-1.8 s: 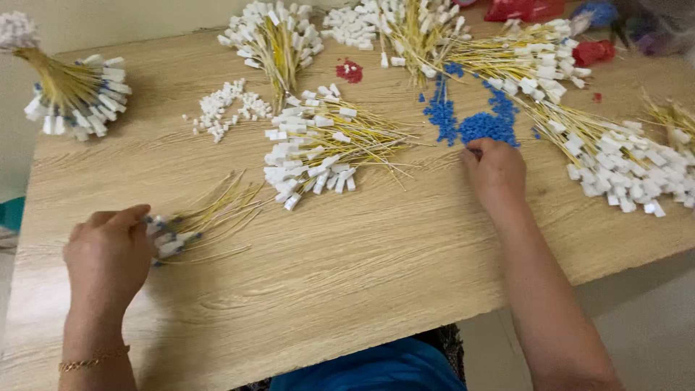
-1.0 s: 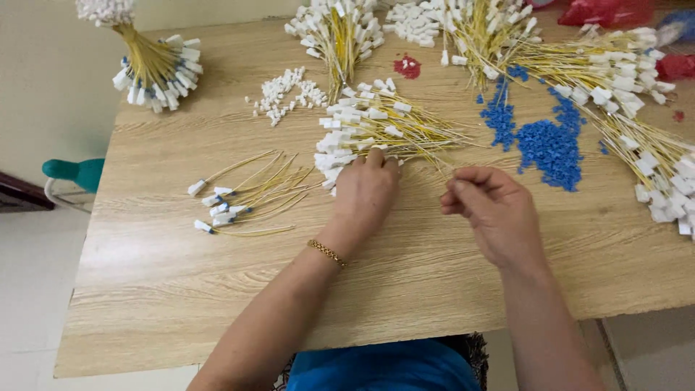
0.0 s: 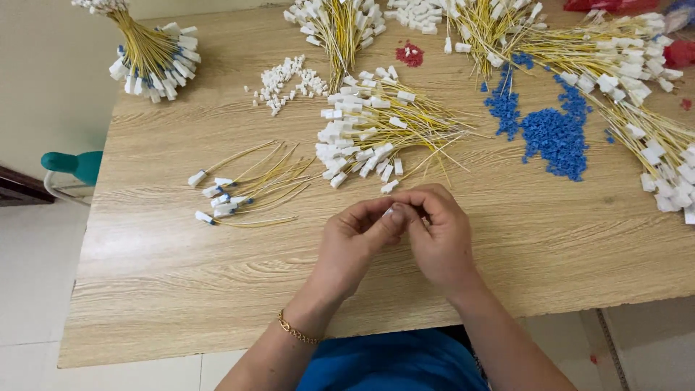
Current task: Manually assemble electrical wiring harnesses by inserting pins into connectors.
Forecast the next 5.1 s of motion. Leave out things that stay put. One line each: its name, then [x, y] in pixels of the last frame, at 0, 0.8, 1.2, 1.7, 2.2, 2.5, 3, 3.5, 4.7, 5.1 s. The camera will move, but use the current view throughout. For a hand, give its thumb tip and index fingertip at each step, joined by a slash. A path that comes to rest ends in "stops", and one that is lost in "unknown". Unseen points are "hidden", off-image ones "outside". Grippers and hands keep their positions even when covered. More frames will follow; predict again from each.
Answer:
yellow wires with white connector: [410, 189] [419, 168] [414, 175] [250, 157] [229, 163] [229, 163] [229, 163] [229, 163] hidden hidden
yellow wires with white connector: [419, 167] [419, 167] [419, 167] [419, 167] [419, 167] [420, 169] [419, 168] [423, 165] [243, 157] hidden
small blue clip: [396, 204] [402, 204] [396, 200] [233, 168] hidden hidden hidden hidden hidden hidden
small blue clip: hidden hidden hidden hidden hidden [442, 197] [411, 197] [407, 202] hidden hidden
left hand: [394, 218]/[397, 203] [399, 220]/[403, 206] [392, 214]/[397, 200] [226, 173]/[227, 163] [330, 194]/[329, 187] [397, 196]/[384, 189] [401, 211]/[407, 201] [403, 218]/[408, 202] [223, 177]/[222, 156] [389, 125]/[403, 113]
right hand: [401, 205]/[399, 198] [407, 210]/[405, 203] [401, 212]/[398, 195] [509, 166]/[516, 162] [517, 154]/[526, 162] [447, 197]/[450, 189] [417, 200]/[414, 193] [411, 210]/[406, 197] [508, 141]/[521, 143] [530, 156]/[527, 158]

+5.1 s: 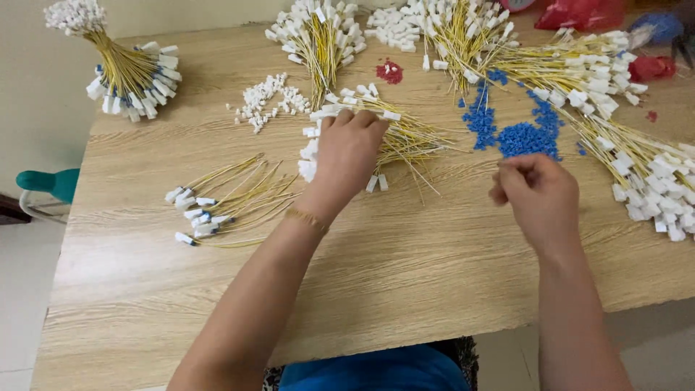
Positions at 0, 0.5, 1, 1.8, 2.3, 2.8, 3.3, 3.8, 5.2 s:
yellow wires with white connector: hidden [396, 131] [406, 185] [406, 189] [397, 182] [240, 171] hidden hidden hidden
yellow wires with white connector: hidden hidden hidden hidden hidden hidden hidden [404, 126] [412, 169]
small blue clip: [502, 164] [467, 193] [394, 205] [385, 213] [376, 211] [233, 175] hidden hidden hidden
left hand: [372, 137]/[385, 125] [385, 136]/[382, 136] [387, 225]/[389, 206] [383, 228]/[383, 211] [376, 225]/[378, 205] [232, 180]/[230, 169] [303, 139]/[305, 125] [380, 121]/[381, 121] [385, 228]/[390, 207]
right hand: [506, 166]/[504, 167] [475, 199]/[471, 187] [400, 209]/[394, 201] [391, 218]/[386, 209] [388, 227]/[374, 205] [474, 173]/[477, 163] [493, 161]/[486, 153] [484, 161]/[490, 160] [391, 216]/[388, 211]

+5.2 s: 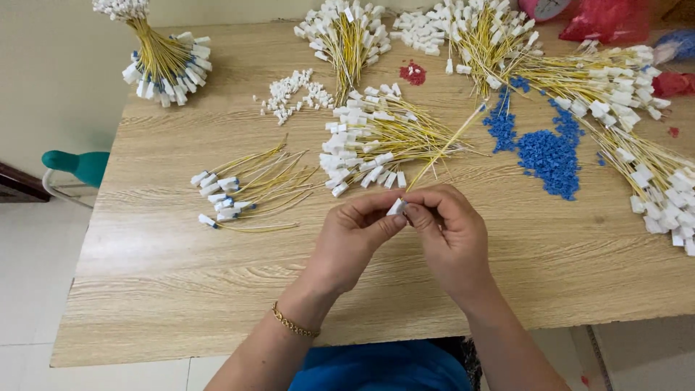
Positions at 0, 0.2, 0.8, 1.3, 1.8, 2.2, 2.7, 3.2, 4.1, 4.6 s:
yellow wires with white connector: [432, 162] [433, 169] [419, 168] [249, 156] hidden hidden hidden hidden hidden hidden
yellow wires with white connector: hidden hidden hidden hidden hidden [407, 155] [414, 161] [417, 169] [248, 156] hidden
small blue clip: [405, 206] [407, 204] [388, 202] [225, 162] hidden hidden hidden hidden hidden hidden
small blue clip: hidden hidden hidden hidden hidden [474, 172] [404, 202] [399, 205] [235, 160] hidden
left hand: [403, 218]/[407, 198] [404, 221]/[407, 198] [386, 210]/[392, 193] [214, 161]/[221, 153] [385, 162]/[382, 154] [388, 163]/[381, 156] [399, 222]/[403, 194] [395, 223]/[398, 203] [232, 165]/[237, 157] [270, 161]/[279, 145]
right hand: [410, 206]/[407, 201] [412, 206]/[408, 197] [405, 209]/[398, 194] [502, 154]/[503, 143] [495, 155]/[498, 152] [475, 176]/[481, 170] [409, 206]/[405, 196] [404, 210]/[402, 202] [491, 159]/[498, 151] [495, 157]/[499, 151]

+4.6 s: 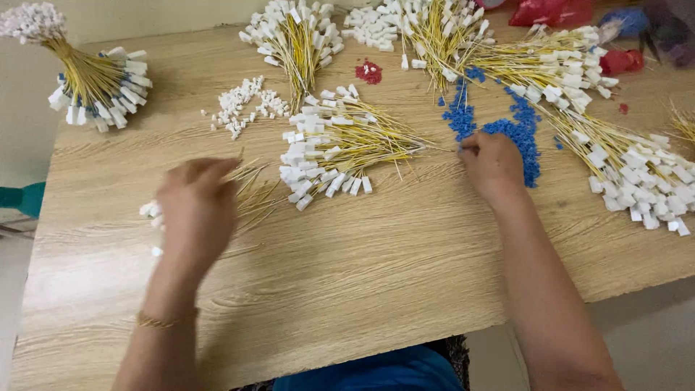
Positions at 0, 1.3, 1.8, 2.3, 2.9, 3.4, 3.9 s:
yellow wires with white connector: hidden hidden [348, 155] [384, 166] [342, 205] [356, 198] [364, 137]
small blue clip: hidden hidden hidden [407, 182] [406, 215] [382, 197] [357, 179]
left hand: [228, 183]/[236, 165] [283, 155]/[285, 145] [336, 159]/[327, 154] [354, 180]/[352, 177] [318, 208]/[321, 202] [344, 264]/[347, 247] [346, 188]/[350, 181]
right hand: [462, 153]/[465, 146] [453, 144]/[462, 145] [455, 145]/[453, 139] [413, 186]/[410, 176] [414, 218]/[405, 209] [376, 174]/[371, 173] [368, 182]/[363, 172]

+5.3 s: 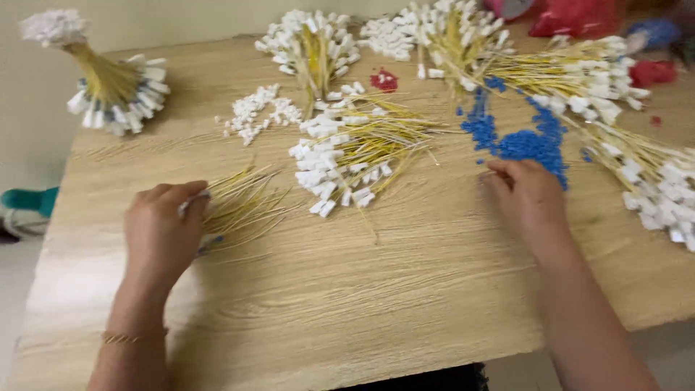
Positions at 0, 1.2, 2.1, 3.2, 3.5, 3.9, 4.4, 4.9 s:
yellow wires with white connector: hidden [371, 135] [362, 146] hidden hidden hidden hidden hidden
yellow wires with white connector: hidden hidden hidden hidden [320, 148] [353, 158] [370, 155] [368, 165]
small blue clip: hidden [365, 182] [352, 189] hidden hidden hidden hidden hidden
small blue clip: hidden hidden hidden hidden [464, 166] [360, 184] [355, 190] [350, 193]
left hand: [203, 196]/[200, 186] [363, 194]/[363, 180] [357, 200]/[359, 184] [281, 171]/[287, 158] [295, 158]/[295, 149] [343, 195]/[341, 184] [359, 211]/[356, 197] [353, 210]/[352, 197]
right hand: [487, 178]/[495, 166] [374, 185]/[369, 174] [367, 199]/[352, 186] [479, 165]/[486, 163] [470, 168]/[461, 162] [368, 185]/[359, 179] [361, 189]/[354, 186] [356, 200]/[342, 188]

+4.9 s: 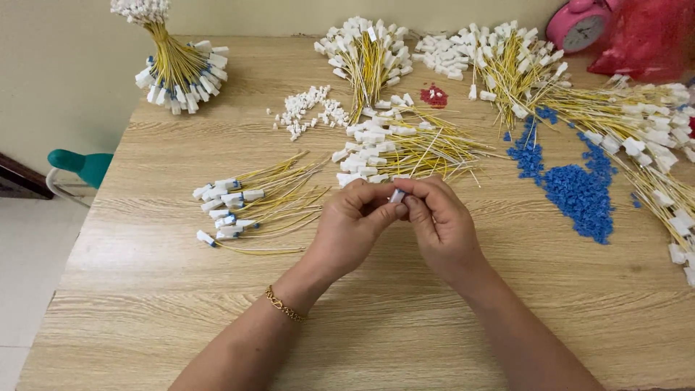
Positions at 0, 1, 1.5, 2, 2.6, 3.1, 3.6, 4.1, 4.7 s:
yellow wires with white connector: [416, 168] [285, 177] hidden hidden hidden hidden hidden hidden hidden
left hand: [402, 209]/[401, 196] [246, 179]/[248, 156] [314, 192]/[312, 165] [311, 187]/[313, 167] [313, 189]/[313, 171] [325, 185]/[326, 169] [343, 175]/[354, 143] [355, 176]/[363, 162] [366, 171]/[367, 159]
right hand: [409, 199]/[397, 186] [539, 165]/[539, 161] [501, 158]/[507, 162] [538, 195]/[543, 190] [546, 263]/[513, 228] outside [596, 245]/[592, 236] [565, 222]/[567, 212] [517, 220]/[525, 212]

